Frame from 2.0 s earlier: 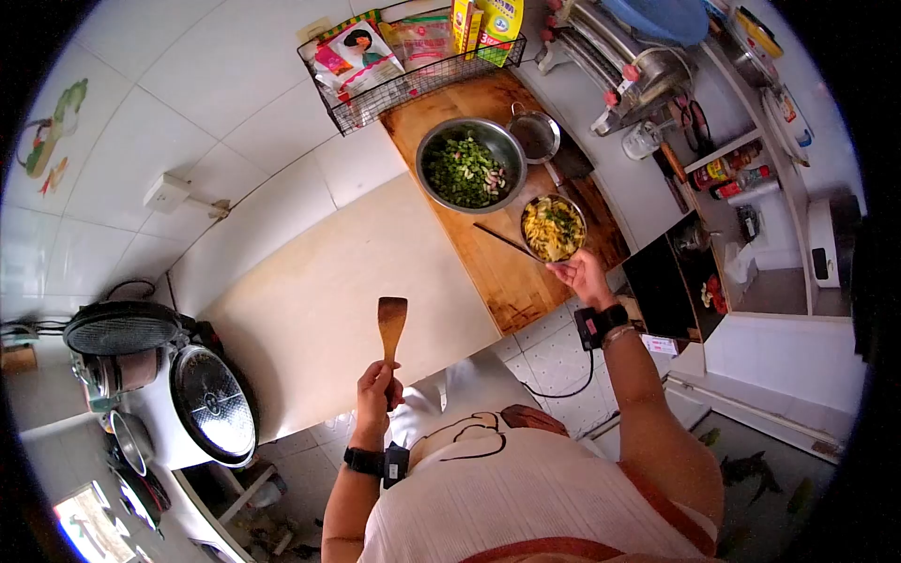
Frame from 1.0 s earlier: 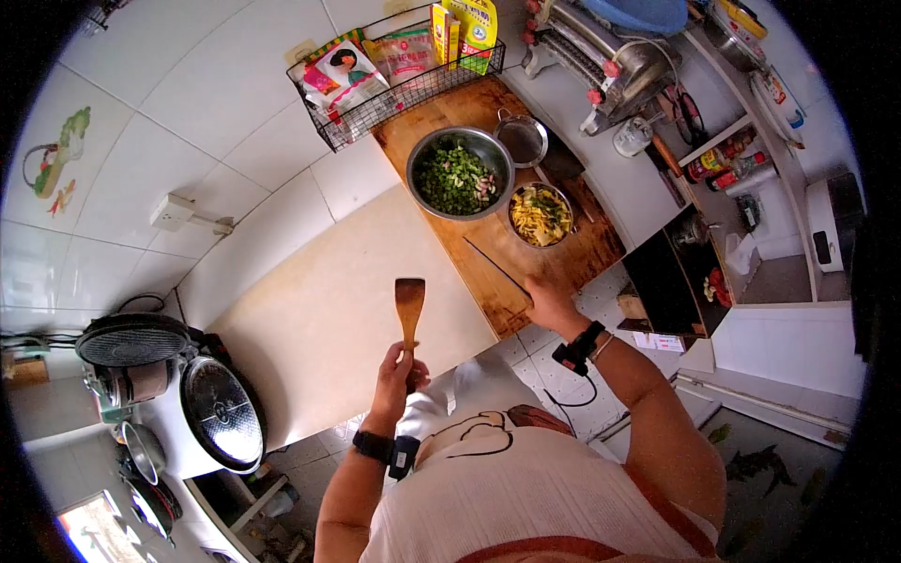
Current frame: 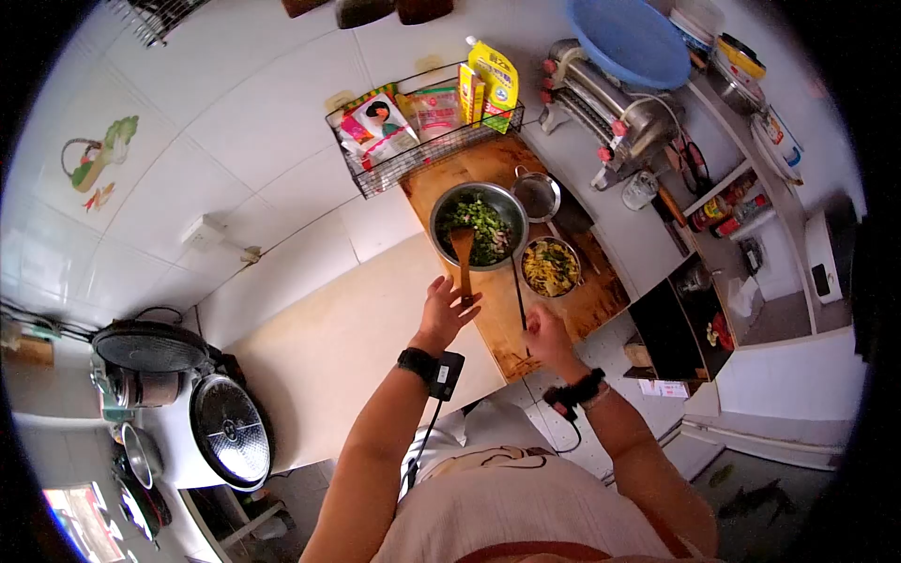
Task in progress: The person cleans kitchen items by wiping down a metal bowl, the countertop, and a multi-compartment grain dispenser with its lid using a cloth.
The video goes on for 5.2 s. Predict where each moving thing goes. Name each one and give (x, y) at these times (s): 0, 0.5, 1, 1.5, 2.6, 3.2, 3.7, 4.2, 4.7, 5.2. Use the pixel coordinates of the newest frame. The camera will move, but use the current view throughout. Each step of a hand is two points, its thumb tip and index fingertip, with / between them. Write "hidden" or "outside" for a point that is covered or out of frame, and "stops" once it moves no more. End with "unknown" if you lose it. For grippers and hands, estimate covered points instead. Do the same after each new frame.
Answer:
dark chopsticks: (520, 296) (500, 233) hidden hidden hidden hidden hidden hidden hidden hidden
empty stainless steel bowl: (141, 455) (141, 455) (141, 455) (141, 455) (141, 455) (141, 455) (141, 455) (140, 452) (147, 462) (111, 498)
large electric pot with glass lid: (141, 504) (141, 504) (141, 504) (141, 504) (141, 504) (141, 504) (141, 504) (141, 504) (133, 511) (130, 529)
left hand: (450, 278)/(445, 277) (375, 359)/(391, 349) (316, 484)/(325, 476) (245, 477)/(257, 468) (251, 489)/(261, 482) outside/(282, 559) outside (183, 556)/(189, 552) (158, 539)/(164, 537) (156, 554)/(159, 556)
right hand: (522, 331)/(530, 320) (502, 263)/(509, 255) (442, 341)/(428, 324) (322, 418)/(313, 409) (280, 456)/(275, 451) (239, 535)/(239, 534) (172, 485)/(175, 483) (155, 449)/(159, 450) (158, 459)/(161, 453) (109, 490)/(111, 486)

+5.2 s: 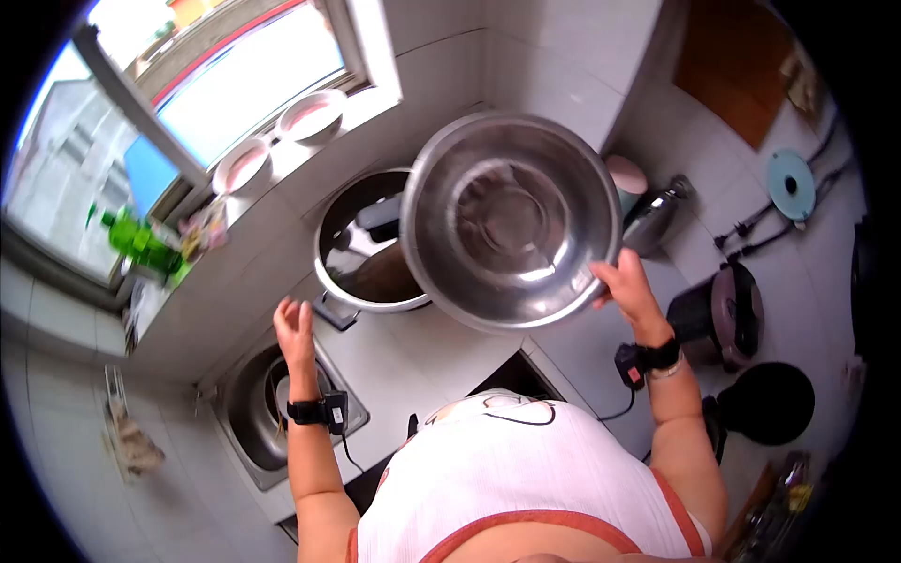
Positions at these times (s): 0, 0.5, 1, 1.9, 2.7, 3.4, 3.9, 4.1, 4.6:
empty stainless steel bowl: (510, 221) (220, 327) (233, 281) (566, 297) (587, 276) stops
large electric pot with glass lid: (369, 242) (369, 242) (369, 242) (379, 262) (357, 276) stops
steel basin holding a green lidded pot and snack bag: (489, 187) (489, 187) (489, 187) (489, 187) (489, 187) (481, 181) (533, 192) (579, 255) (598, 280)
left hand: (304, 305)/(287, 298) (186, 402)/(172, 387) (182, 407)/(168, 402) (290, 323)/(302, 335) (280, 373)/(293, 372) (342, 440)/(348, 439) (430, 379)/(438, 374) (475, 338)/(482, 338) (525, 306)/(516, 298)
right hand: (592, 264)/(587, 260) (295, 319)/(253, 288) (290, 279)/(295, 280) (601, 339)/(606, 340) (530, 237)/(519, 234) (502, 211)/(500, 212) (584, 236)/(587, 245) (628, 299)/(628, 306) (626, 323)/(630, 329)

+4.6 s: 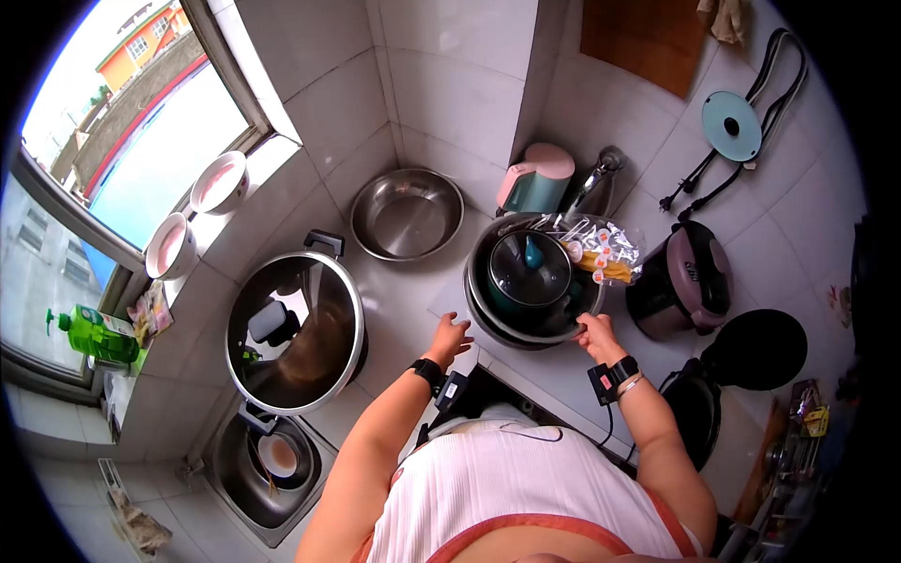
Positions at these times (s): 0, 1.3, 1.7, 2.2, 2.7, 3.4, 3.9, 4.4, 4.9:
empty stainless steel bowl: (514, 338) (418, 352) (249, 487) (258, 560) (244, 550) (219, 536) (211, 499) (218, 537) (194, 518)
steel basin holding a green lidded pot and snack bag: (538, 279) (561, 292) (543, 328) stops
beige cleaning cloth: (139, 526) (139, 526) (139, 526) (139, 526) (116, 556) (211, 472) (235, 448) (191, 514) (249, 509)
left hand: (468, 322)/(458, 315) (370, 419)/(375, 415) (280, 532)/(284, 526) outside outside (263, 557)/(260, 555) (244, 535)/(243, 527) (239, 538)/(211, 528) (245, 527)/(245, 517)
right hand: (578, 315)/(583, 320) (581, 339)/(583, 343) (501, 398)/(501, 405) (159, 521)/(161, 512) (83, 519)/(87, 517) (210, 461)/(203, 433) (250, 446)/(242, 441) (195, 496)/(187, 495) (251, 519)/(253, 516)

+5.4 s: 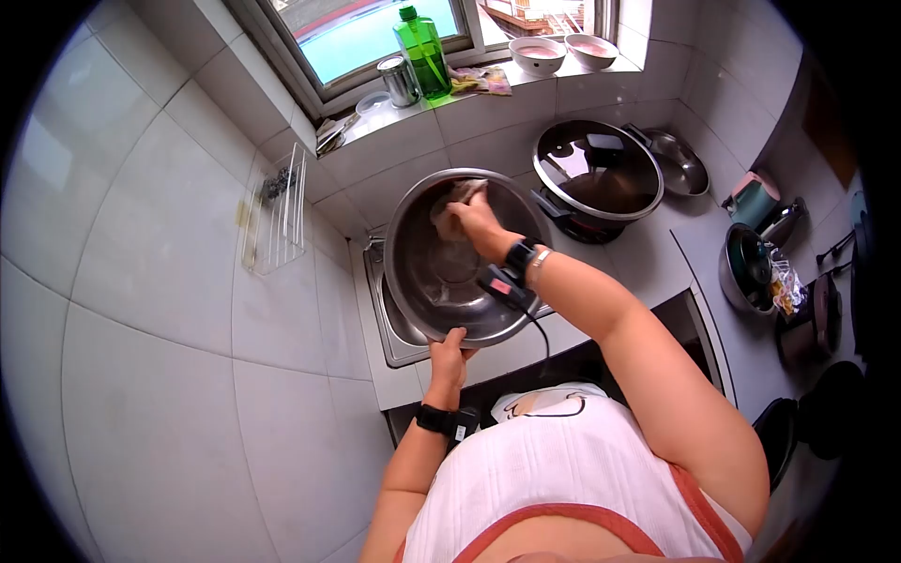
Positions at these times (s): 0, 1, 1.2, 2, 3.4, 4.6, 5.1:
empty stainless steel bowl: (466, 258) (477, 254) (460, 252) (491, 259) (455, 252) (419, 247) (471, 259)
beige cleaning cloth: (455, 208) (405, 243) (464, 190) (446, 233) (499, 188) (487, 231) (460, 226)
left hand: (461, 329)/(458, 317) (457, 332)/(456, 317) (446, 327)/(442, 314) (472, 329)/(467, 312) (438, 324)/(424, 308) (425, 322)/(420, 315) (452, 323)/(444, 314)
right hand: (448, 205)/(464, 183) (425, 271)/(405, 267) (472, 215)/(459, 204) (447, 247)/(437, 231) (503, 197)/(508, 173) (479, 246)/(478, 231) (456, 236)/(490, 215)

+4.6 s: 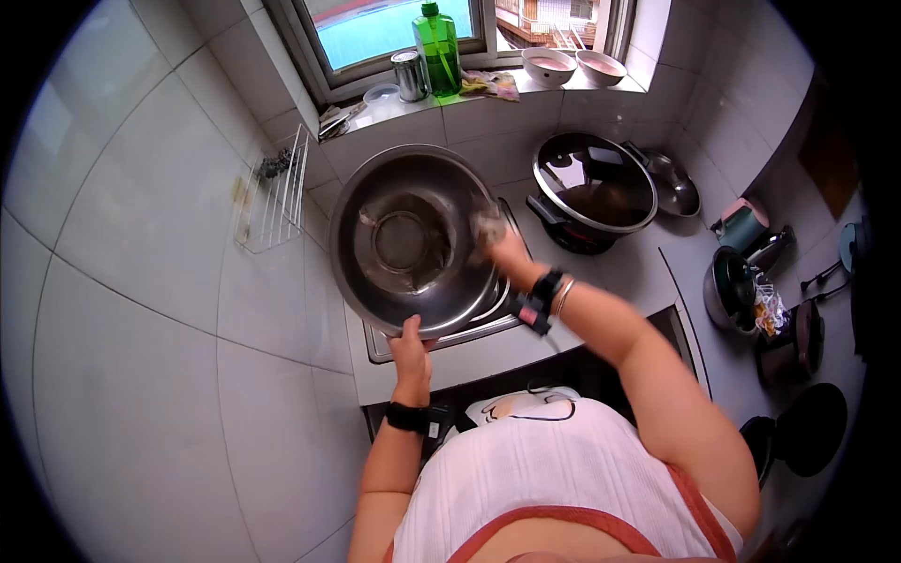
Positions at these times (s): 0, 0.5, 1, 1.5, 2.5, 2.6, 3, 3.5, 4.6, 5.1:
empty stainless steel bowl: (417, 241) (468, 256) (491, 267) (513, 249) (749, 226) (742, 212) (701, 173) (724, 175) (753, 202) (742, 192)
beige cleaning cloth: (487, 229) (459, 224) (433, 269) (459, 289) (737, 347) (740, 348) (725, 365) (708, 383) (781, 193) (761, 245)
left hand: (417, 316)/(411, 309) (443, 320)/(436, 310) (449, 334)/(448, 319) (454, 301)/(450, 294) (693, 253)/(695, 259) (695, 241)/(696, 246) (679, 201)/(679, 203) (693, 211)/(698, 221) (709, 239)/(715, 241) (701, 222)/(704, 227)
right hand: (477, 244)/(476, 230) (455, 232)/(489, 215) (451, 292)/(432, 289) (465, 316)/(454, 309) (735, 362)/(733, 351) (738, 360)/(739, 347) (746, 337)/(743, 344) (699, 395)/(705, 390) (779, 203)/(783, 188) (764, 229)/(755, 215)

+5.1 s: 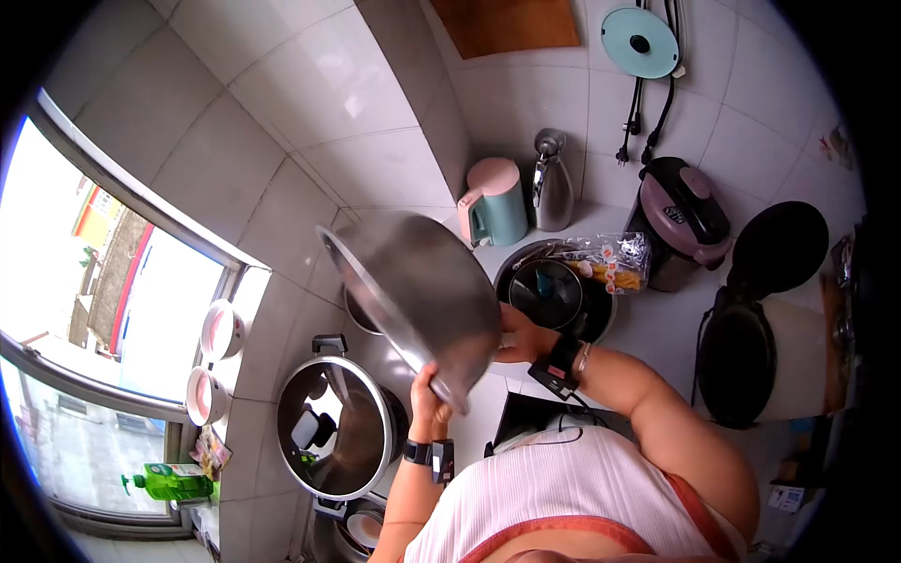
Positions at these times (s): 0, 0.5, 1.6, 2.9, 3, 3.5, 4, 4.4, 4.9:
empty stainless steel bowl: (420, 300) (481, 314) (464, 279) (392, 265) (389, 265) (298, 313) stops
steel basin holding a green lidded pot and snack bag: (555, 293) (555, 293) (555, 293) (554, 300) (555, 299) (542, 328) (406, 279) (387, 272) (386, 277)
beige cleaning cloth: (504, 341) (511, 241) hidden (602, 361) (600, 360) (612, 368) (479, 313) (430, 308) (431, 308)
left hand: (428, 364)/(437, 360) (451, 385)/(459, 383) (439, 361)/(444, 360) (388, 308)/(401, 320) (393, 313)/(404, 325) (497, 369)/(497, 360) (380, 378)/(379, 369) (357, 408)/(350, 398) (375, 381)/(372, 371)
right hand: (489, 314)/(462, 304) (506, 279)/(484, 265) (526, 311)/(498, 302) (594, 332)/(591, 347) (590, 333)/(588, 346) (596, 346)/(606, 347) (457, 290)/(465, 294) (417, 285)/(426, 287) (407, 287)/(426, 300)

